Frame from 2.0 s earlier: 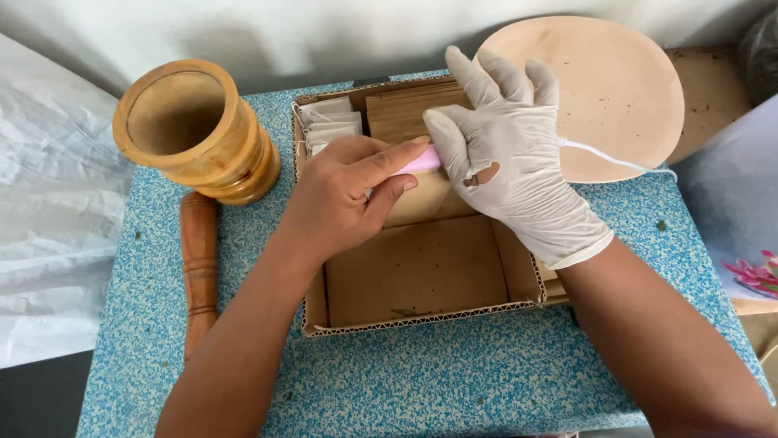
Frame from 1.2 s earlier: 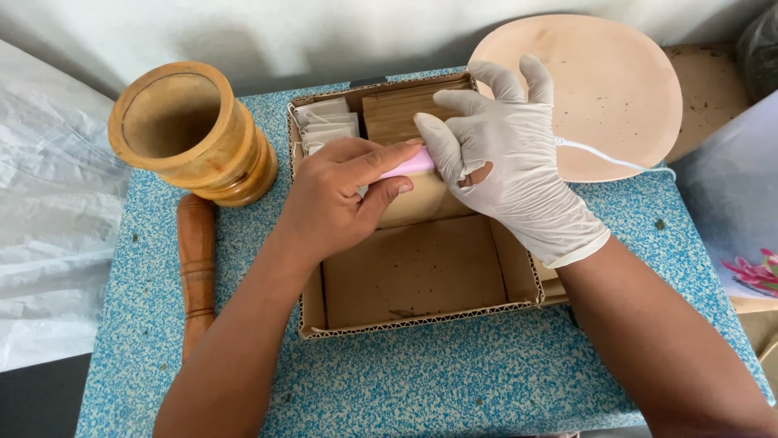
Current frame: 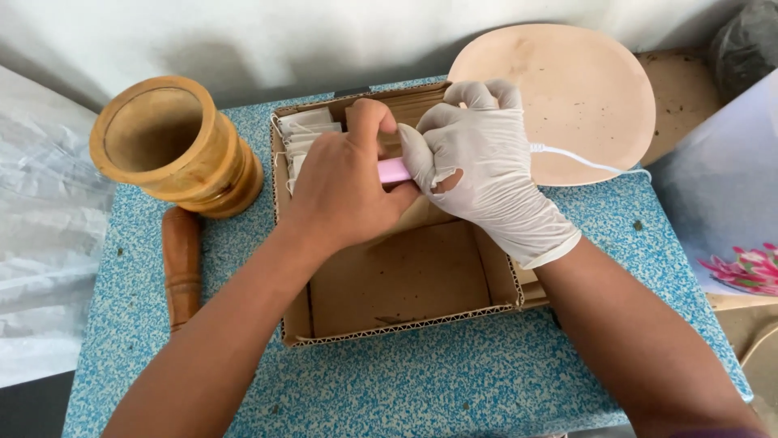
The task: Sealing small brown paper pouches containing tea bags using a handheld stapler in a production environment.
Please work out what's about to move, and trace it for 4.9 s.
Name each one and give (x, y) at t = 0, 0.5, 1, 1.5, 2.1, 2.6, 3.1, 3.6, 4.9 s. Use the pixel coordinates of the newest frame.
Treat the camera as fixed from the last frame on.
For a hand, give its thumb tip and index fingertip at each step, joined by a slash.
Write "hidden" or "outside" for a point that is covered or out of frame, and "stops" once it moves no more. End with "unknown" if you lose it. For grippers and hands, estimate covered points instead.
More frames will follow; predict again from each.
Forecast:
brown paper pouch: (413, 214) (396, 211) (396, 210) (395, 207) stops
left hand: (418, 185)/(386, 131) (401, 199)/(366, 153) (391, 205)/(366, 144) (390, 193)/(363, 181) (377, 167)/(358, 191) (372, 164)/(355, 194) (366, 154)/(355, 182) (365, 155)/(362, 180) (377, 169)/(357, 189)

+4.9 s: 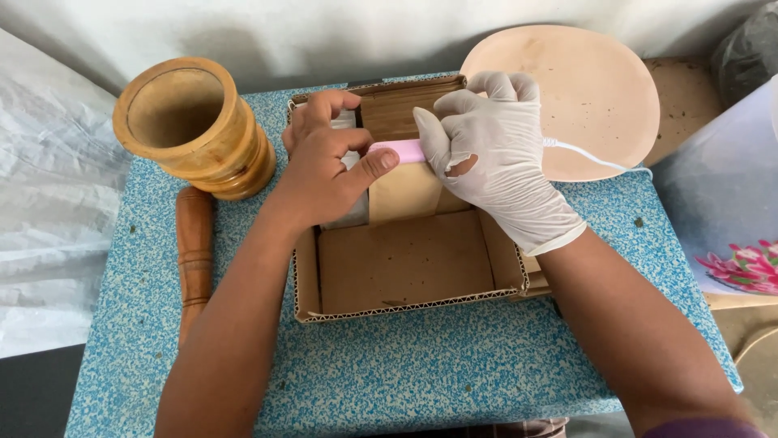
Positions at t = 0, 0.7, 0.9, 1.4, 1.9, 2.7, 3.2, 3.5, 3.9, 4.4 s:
right hand: (422, 109)/(444, 140) (418, 116)/(421, 94) (418, 121)/(419, 82) (414, 135)/(408, 94) (418, 124)/(417, 81) (415, 126)/(417, 86) (416, 129)/(417, 91) stops

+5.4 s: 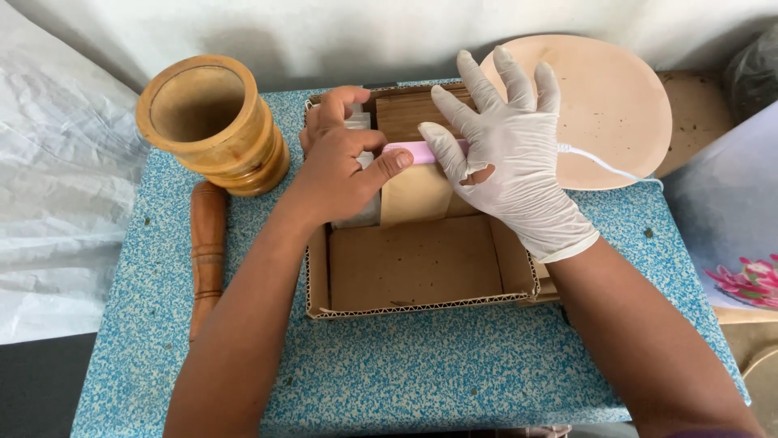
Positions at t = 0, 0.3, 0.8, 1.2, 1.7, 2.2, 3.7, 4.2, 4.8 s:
pink handheld heat sealer: (423, 152) (423, 151) (424, 152) (424, 153) (436, 138) (434, 137) (777, 205) (721, 257) (758, 262)
brown paper pouch: (417, 192) (416, 192) (416, 193) (417, 193) (435, 191) (429, 181) (446, 160) stops
left hand: (411, 155)/(386, 177) (409, 156)/(390, 175) (411, 156)/(385, 179) (410, 157)/(391, 174) (422, 183)/(390, 174) (414, 191)/(387, 194) (625, 170)/(649, 136) (616, 226)/(616, 220) (622, 224)/(637, 203)
right hand: (430, 130)/(432, 98) (430, 130)/(432, 98) (433, 128)/(442, 144) (430, 132)/(465, 166) (442, 109)/(480, 127) (438, 113)/(479, 136) (673, 216)/(682, 194) (632, 260)/(675, 248) (642, 253)/(680, 228)

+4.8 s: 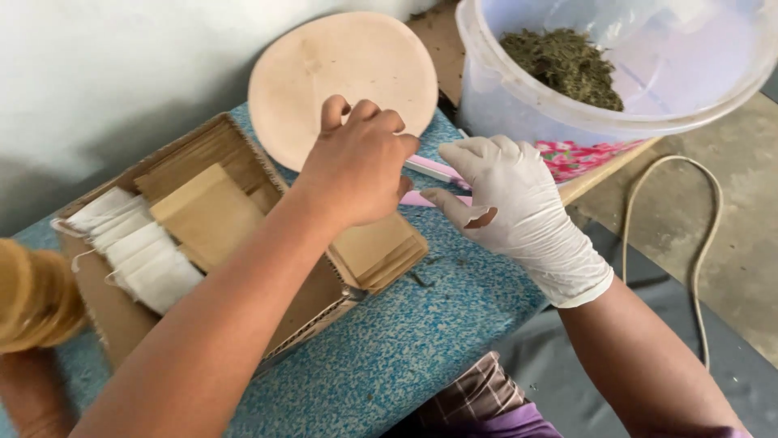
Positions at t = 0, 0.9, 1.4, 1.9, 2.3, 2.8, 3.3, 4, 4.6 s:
pink handheld heat sealer: (455, 189) (319, 248) stops
brown paper pouch: (210, 218) (197, 237) (198, 232) (195, 238) (214, 244) (221, 243) stops
left hand: (402, 185)/(405, 159) (179, 257)/(133, 213) (178, 247)/(138, 206) (153, 247)/(154, 237) (177, 246)/(167, 234) (183, 258)/(172, 241) (171, 279)/(151, 229) (166, 266)/(155, 242) (166, 258)/(166, 253)
right hand: (431, 200)/(445, 165) (209, 238)/(143, 175) (171, 209)/(139, 183) (196, 193)/(149, 150) (232, 218)/(207, 206) (248, 215)/(238, 205) (256, 216)/(252, 201) (262, 218)/(249, 192) (265, 218)/(245, 181)

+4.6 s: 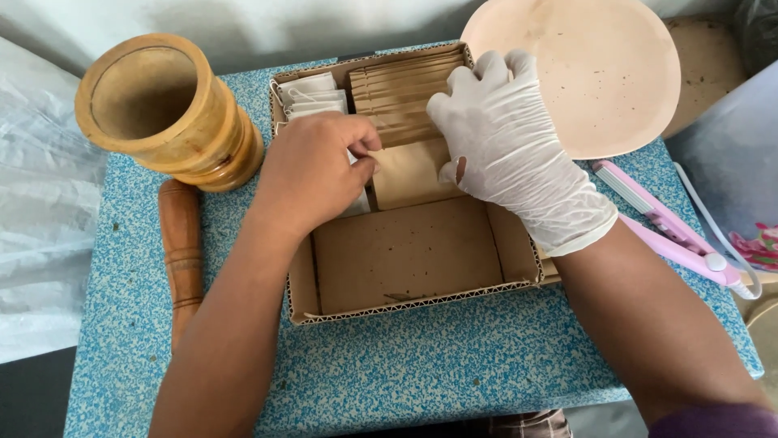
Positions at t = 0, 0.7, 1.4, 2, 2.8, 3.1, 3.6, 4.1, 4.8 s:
brown paper pouch: (413, 173) (411, 174) (416, 174) (415, 173) (389, 179) (381, 179) (389, 180) stops
white tea bag: (357, 204) (357, 204) (357, 204) (357, 204) (357, 204) (357, 204) (336, 190) (342, 178) (392, 159)
left hand: (370, 162)/(374, 158) (373, 165)/(368, 149) (372, 163)/(378, 153) (373, 165)/(374, 156) (346, 194)/(322, 150) (329, 185)/(314, 165) (319, 181)/(319, 179) (322, 162)/(326, 160) (378, 156)/(364, 134)
right hand: (457, 164)/(461, 120) (449, 170)/(457, 130) (455, 143)/(447, 149) (455, 147)/(453, 148) (409, 171)/(373, 145) (409, 181)/(378, 169) (401, 172)/(370, 155) (390, 169)/(380, 146) (399, 154)/(359, 108)

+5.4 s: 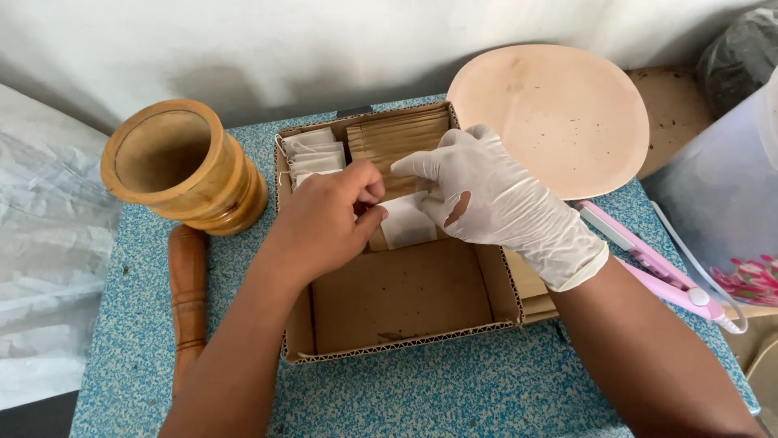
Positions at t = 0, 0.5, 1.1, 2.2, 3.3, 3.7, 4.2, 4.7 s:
pink handheld heat sealer: (650, 264) (650, 264) (650, 264) (649, 261) (588, 198) (456, 155) (430, 164) (421, 168)
left hand: (380, 215)/(373, 199) (378, 194)/(375, 166) (404, 198)/(388, 161) (611, 281)/(637, 225) (538, 211)/(562, 161) (398, 194)/(389, 126) (391, 208)/(381, 204) (376, 196)/(361, 202)
right hand: (424, 203)/(407, 187) (416, 193)/(405, 166) (417, 198)/(404, 171) (629, 277)/(648, 232) (564, 227)/(582, 166) (454, 174)/(445, 134) (424, 183)/(422, 131) (416, 185)/(411, 135)

